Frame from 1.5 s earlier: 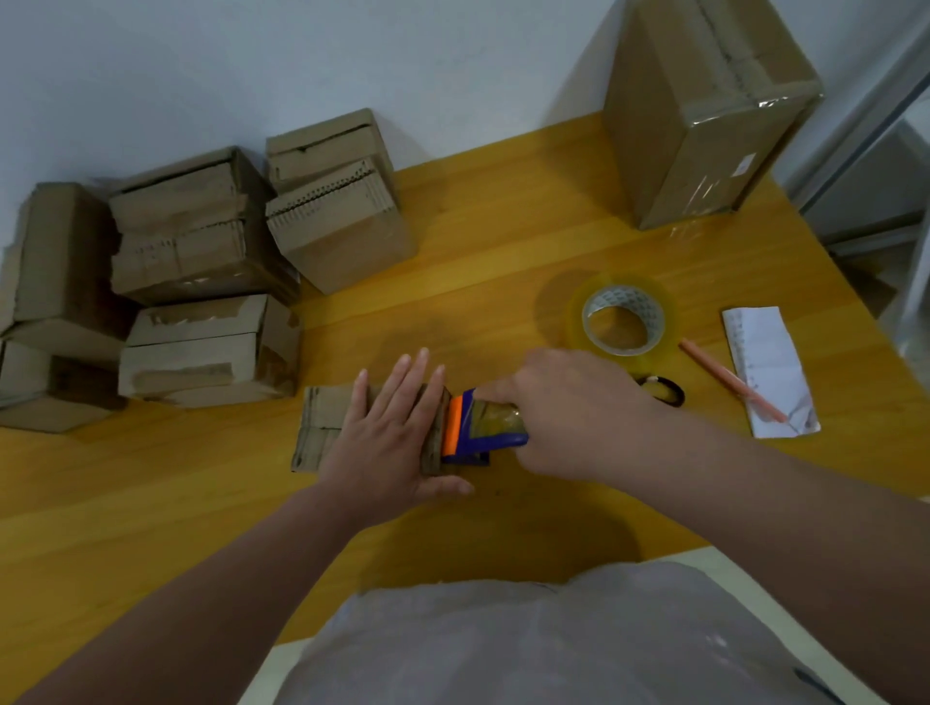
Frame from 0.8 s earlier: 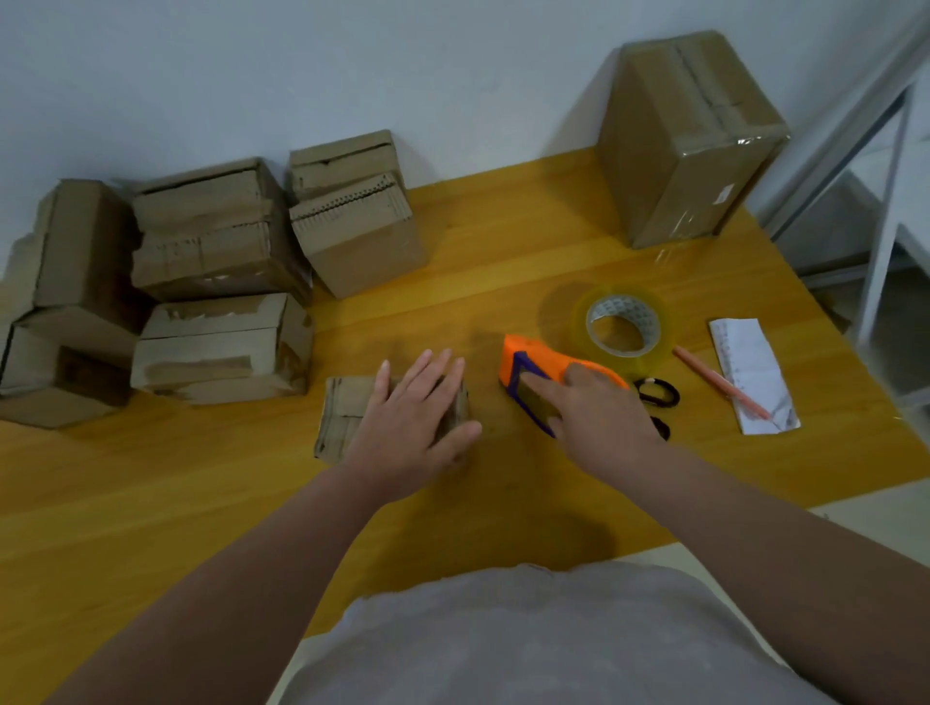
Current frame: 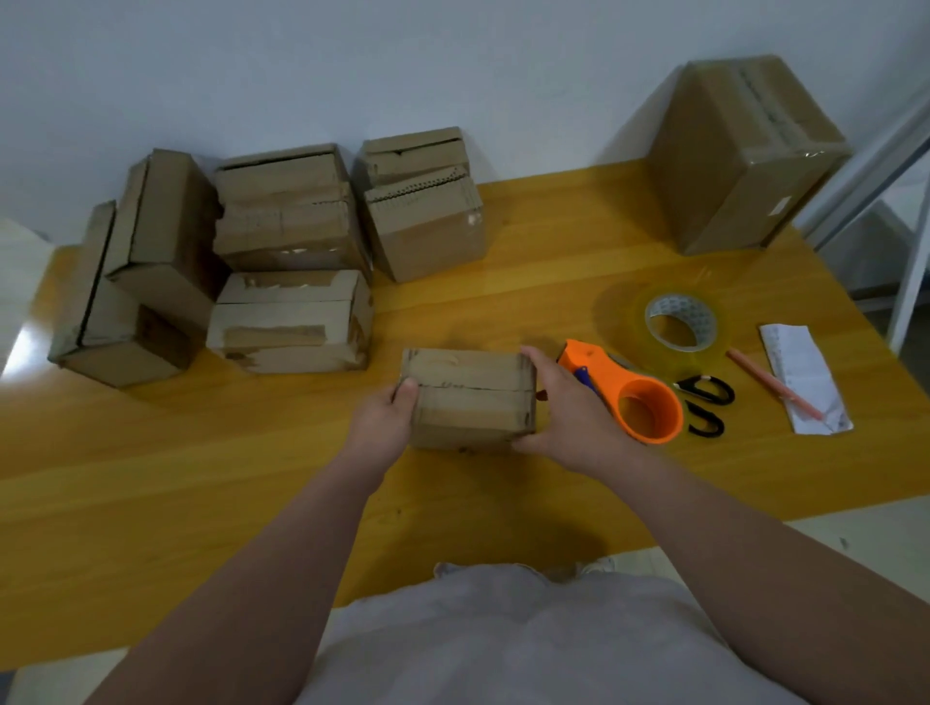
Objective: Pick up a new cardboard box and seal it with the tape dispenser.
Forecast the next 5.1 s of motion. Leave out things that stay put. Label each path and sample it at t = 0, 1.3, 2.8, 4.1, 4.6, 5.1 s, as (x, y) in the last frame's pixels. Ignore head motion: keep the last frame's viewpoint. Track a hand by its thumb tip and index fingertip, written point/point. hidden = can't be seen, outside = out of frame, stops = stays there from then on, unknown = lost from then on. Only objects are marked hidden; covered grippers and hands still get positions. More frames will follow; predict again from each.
small cardboard box: (465, 397) (480, 416) (469, 438) stops
orange and blue tape dispenser: (618, 392) (618, 396) (549, 404) (586, 451) (575, 454) (560, 458)
left hand: (412, 373)/(414, 380) (478, 437)/(498, 369) (451, 381)/(450, 372) (413, 408)/(413, 430) (393, 395)/(408, 402) (393, 398)/(413, 410)
right hand: (508, 444)/(522, 341) (590, 434)/(583, 399) (553, 445)/(568, 356) (599, 497)/(596, 418) (584, 503)/(584, 426) (563, 507)/(570, 432)

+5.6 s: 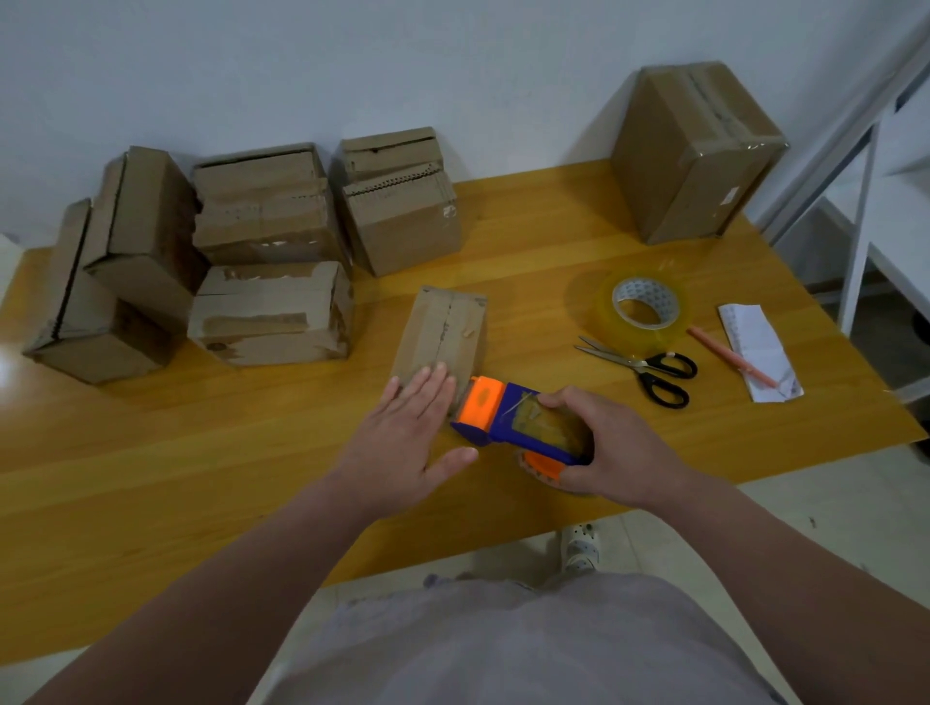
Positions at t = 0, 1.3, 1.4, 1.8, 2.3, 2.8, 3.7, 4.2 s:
small cardboard box: (439, 349) (452, 348) (449, 349) (446, 350) (443, 346) (438, 356) (448, 380) (462, 400)
orange and blue tape dispenser: (526, 423) (572, 412) (568, 412) (567, 430) (602, 374) (577, 388) (603, 395) (603, 395)
left hand: (475, 446)/(452, 369) (487, 450)/(468, 372) (487, 449)/(468, 373) (486, 447)/(469, 375) (483, 406)/(469, 367) (380, 422)/(381, 377) (415, 310)/(416, 336) (466, 369)/(447, 340)
right hand: (530, 468)/(534, 400) (542, 436)/(519, 384) (545, 431)/(520, 381) (543, 421)/(531, 395) (577, 400)/(577, 347) (546, 408)/(545, 383) (502, 362)/(512, 319) (504, 390)/(503, 365)

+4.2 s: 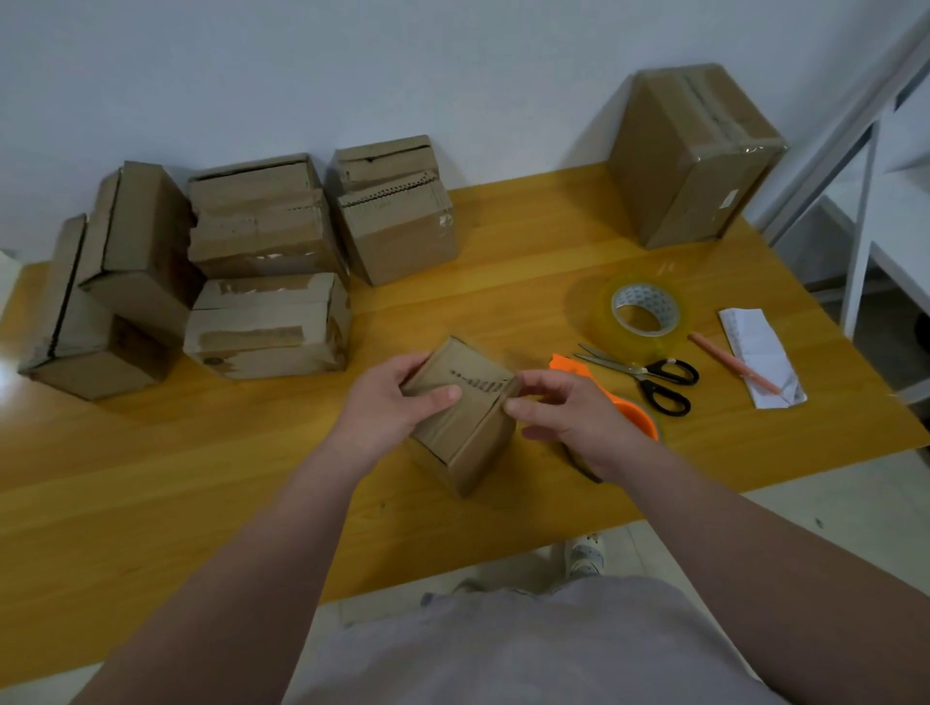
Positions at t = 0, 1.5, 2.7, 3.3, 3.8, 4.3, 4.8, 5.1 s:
left hand: (463, 383)/(444, 353) (472, 394)/(452, 338) (489, 478)/(487, 406) (475, 472)/(486, 407) (475, 474)/(484, 420) (474, 475)/(484, 427) (476, 477)/(487, 434) (477, 480)/(491, 433)
right hand: (503, 403)/(501, 378) (463, 360)/(486, 336) (503, 338)/(502, 346) (493, 467)/(502, 352) (521, 467)/(487, 364) (506, 456)/(472, 334) (522, 456)/(480, 336) (512, 464)/(459, 365)

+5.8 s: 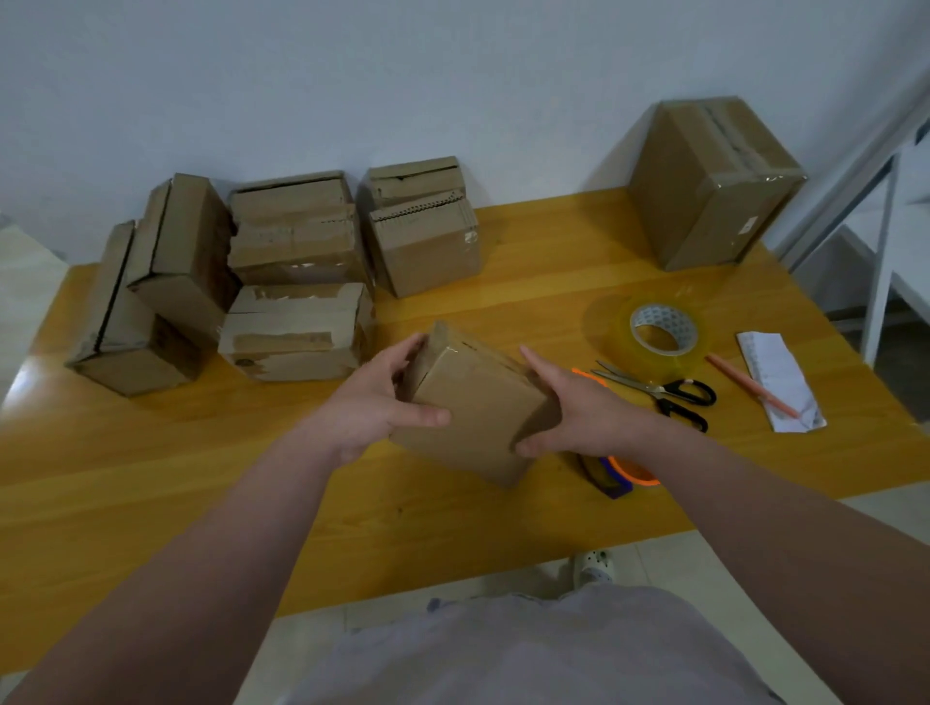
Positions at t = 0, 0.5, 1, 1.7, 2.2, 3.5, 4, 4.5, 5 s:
small cardboard box: (472, 404) (485, 412) (494, 409) (470, 375) (470, 375) (470, 375) (470, 375) (470, 375) (477, 361)
orange and blue tape dispenser: (613, 451) (613, 451) (612, 408) (573, 335) (515, 365) (596, 362) (586, 380) (585, 378) (596, 379)
left hand: (452, 421)/(427, 334) (461, 366)/(432, 324) (526, 451)/(520, 374) (465, 341)/(466, 330) (442, 350)/(453, 358) (408, 395)/(410, 429) (415, 407)/(419, 438) (412, 418)/(412, 425) (463, 390)/(433, 360)
right hand: (514, 450)/(519, 342) (503, 431)/(520, 370) (594, 444)/(605, 411) (570, 380)/(587, 306) (529, 402)/(524, 311) (586, 417)/(535, 341) (577, 431)/(532, 352) stops

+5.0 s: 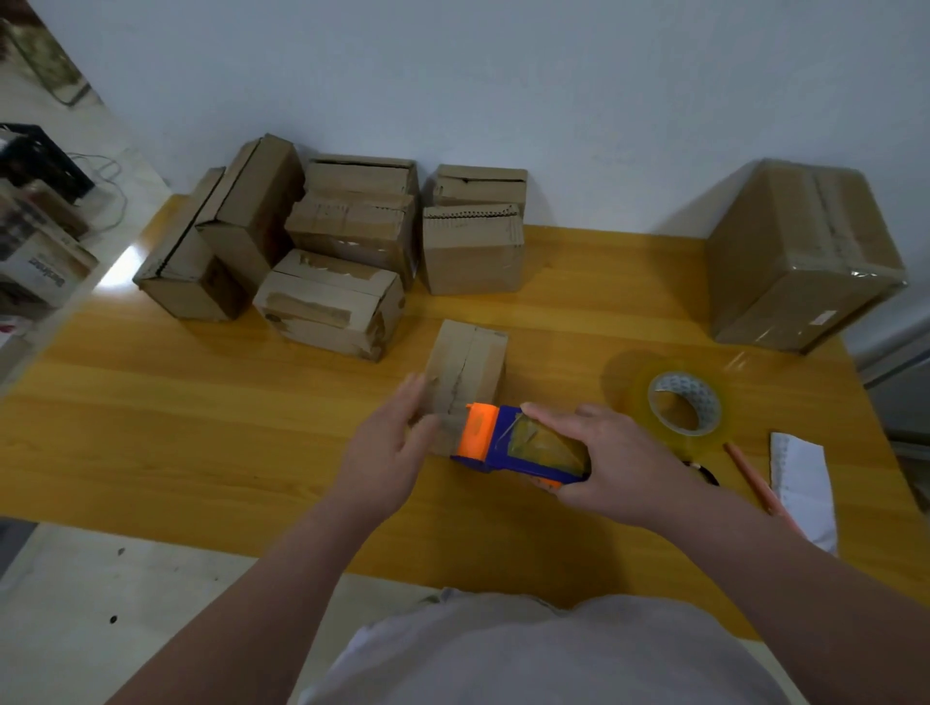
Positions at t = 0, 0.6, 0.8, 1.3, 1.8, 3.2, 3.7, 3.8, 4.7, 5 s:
small cardboard box: (462, 382) (470, 379) (471, 382) (474, 384) (474, 382) (509, 408) (463, 423) (466, 434) (469, 441) (471, 449)
orange and blue tape dispenser: (526, 445) (570, 447) (598, 457) (586, 456) (574, 470) (639, 517) stops
left hand: (435, 406)/(424, 368) (491, 468)/(474, 397) (495, 476)/(477, 399) (501, 481)/(495, 408) (503, 477)/(497, 409) (436, 314)/(467, 348) (453, 391)/(451, 349) (452, 408)/(438, 358) (456, 415)/(472, 378) (456, 439)/(478, 422)
right hand: (539, 480)/(519, 391) (570, 492)/(536, 395) (603, 509)/(568, 411) (567, 488)/(538, 409) (561, 468)/(529, 426) (527, 435)/(541, 359) (482, 445)/(508, 386) (473, 472)/(505, 407) (482, 458)/(512, 394) (508, 433)/(509, 417)

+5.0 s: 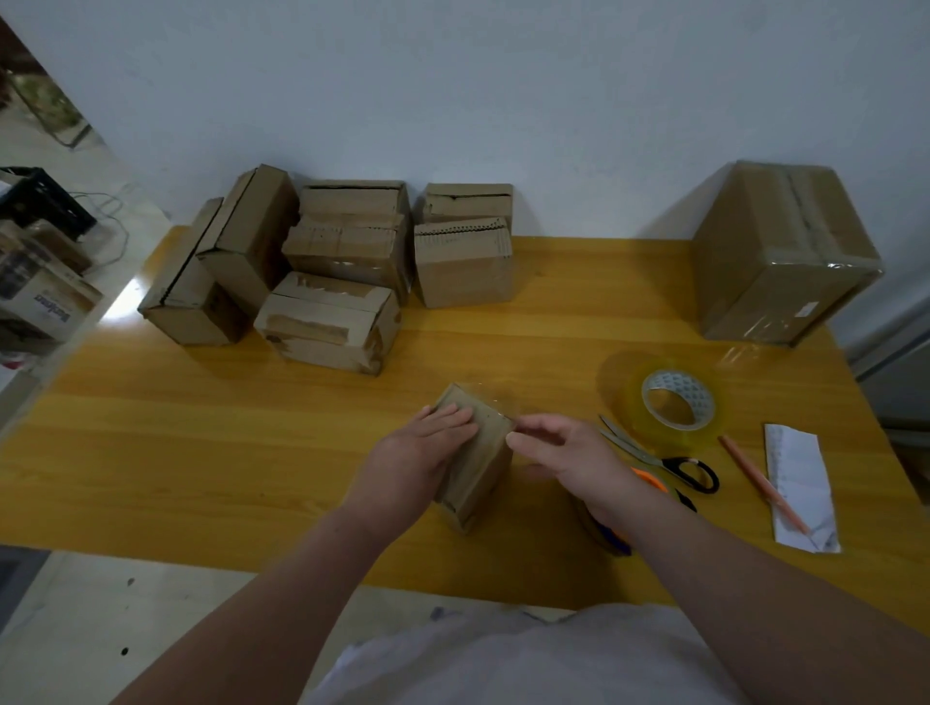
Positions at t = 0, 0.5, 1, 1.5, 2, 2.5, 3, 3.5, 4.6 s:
small cardboard box: (469, 454) (471, 454) (467, 450) (463, 452) (466, 450) (461, 455) (464, 447) (458, 445) (384, 415)
left hand: (454, 445)/(475, 428) (458, 449)/(475, 429) (461, 476)/(484, 441) (469, 468)/(477, 448) (466, 496)/(467, 452) (467, 505)/(467, 457) (466, 505)/(469, 455) (466, 496)/(455, 440) (336, 445)/(331, 352)
right hand: (505, 437)/(505, 421) (482, 428)/(511, 430) (498, 403)/(518, 431) (501, 443)/(496, 415) (490, 487)/(461, 370) (493, 497)/(444, 389) (507, 483)/(466, 379) (502, 478)/(461, 391) (411, 423)/(423, 408)

